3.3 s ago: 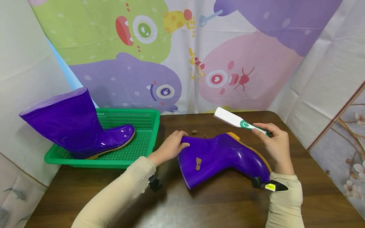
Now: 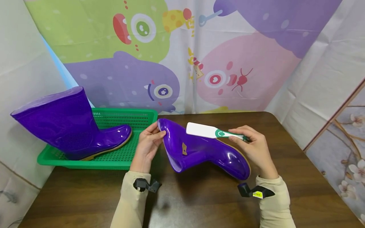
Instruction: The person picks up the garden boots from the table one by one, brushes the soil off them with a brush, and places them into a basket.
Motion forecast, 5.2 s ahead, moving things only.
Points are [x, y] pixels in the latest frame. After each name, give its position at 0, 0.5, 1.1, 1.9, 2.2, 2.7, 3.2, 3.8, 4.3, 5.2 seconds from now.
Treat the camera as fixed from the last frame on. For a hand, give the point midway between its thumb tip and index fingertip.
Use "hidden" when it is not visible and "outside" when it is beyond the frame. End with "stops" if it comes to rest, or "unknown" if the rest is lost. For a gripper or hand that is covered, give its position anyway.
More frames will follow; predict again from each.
purple rubber boot: [200, 149] [195, 149] [195, 153] [195, 153] [195, 152] [195, 148] [195, 149] [194, 154] [195, 153] [195, 151]
white and green brush: [217, 133] [207, 137] [199, 147] [206, 145] [210, 144] [218, 134] [210, 137] [199, 147] [204, 146] [213, 142]
left hand: [163, 126] [158, 125] stops
right hand: [226, 134] [217, 137] [209, 144] [214, 142] [218, 141] [226, 135] [220, 137] [208, 144] [211, 143] [220, 141]

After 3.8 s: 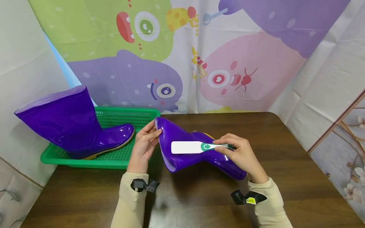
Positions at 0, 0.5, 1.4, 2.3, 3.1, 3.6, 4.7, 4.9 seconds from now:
white and green brush: [202, 148] [207, 146] [217, 143] [223, 135] [207, 146] [214, 143] [235, 133] [236, 128]
right hand: [212, 145] [215, 144] [224, 141] [230, 135] [214, 144] [221, 142] [240, 134] [242, 131]

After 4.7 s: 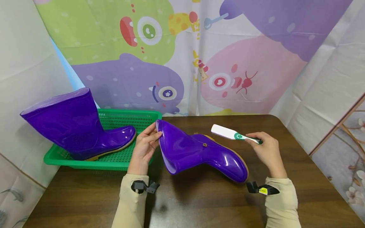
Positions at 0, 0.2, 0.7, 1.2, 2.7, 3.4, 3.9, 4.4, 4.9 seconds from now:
white and green brush: [236, 136] [237, 130] [232, 130] [212, 142] [236, 142] [245, 141] [249, 138] [251, 134] [254, 134]
left hand: [160, 127] [160, 127] [160, 127] [160, 126] [160, 126] [160, 126] [160, 126] [161, 125] [169, 119]
right hand: [241, 136] [243, 133] [240, 133] [221, 141] [241, 142] [250, 141] [255, 138] [258, 136] [261, 135]

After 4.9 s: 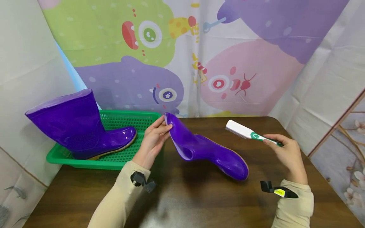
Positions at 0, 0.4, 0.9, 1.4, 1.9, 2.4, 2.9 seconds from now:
purple rubber boot: [205, 149] [208, 146] [209, 143] [201, 139] [193, 130] [187, 121] hidden
left hand: [168, 119] [176, 114] [186, 103] [189, 96] [185, 88] [183, 78] unknown

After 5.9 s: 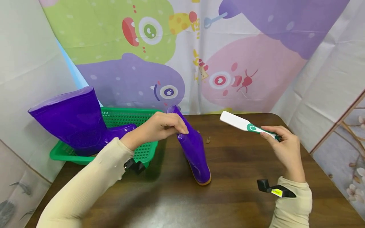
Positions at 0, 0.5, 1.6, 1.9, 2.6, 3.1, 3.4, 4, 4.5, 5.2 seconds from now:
purple rubber boot: [192, 147] [187, 147] [179, 150] [179, 151] [178, 155] [177, 157] [176, 156] [176, 153] stops
white and green brush: [249, 127] [242, 129] [217, 135] [211, 138] [196, 146] [191, 153] [199, 155] [209, 154] [212, 147] [201, 155]
left hand: [181, 132] [168, 138] [149, 149] [149, 152] [145, 153] [143, 153] [142, 153] [143, 153] [146, 152] [149, 151]
right hand: [256, 130] [249, 131] [226, 136] [218, 138] [206, 144] [200, 150] [206, 152] [216, 149] [220, 145] [209, 151]

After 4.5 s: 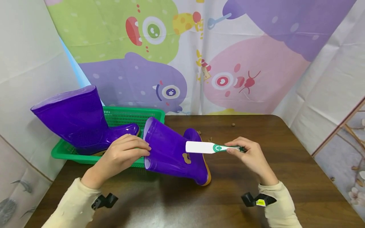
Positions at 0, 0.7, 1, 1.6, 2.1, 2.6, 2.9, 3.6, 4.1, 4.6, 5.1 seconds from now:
white and green brush: [214, 148] [203, 155] [210, 155] [220, 152] [227, 150] [229, 141] [219, 148] [214, 161] [221, 161] [233, 157] [243, 151]
right hand: [222, 146] [212, 152] [218, 151] [227, 149] [233, 146] [236, 141] [227, 146] [220, 160] [227, 161] [238, 157] [248, 153]

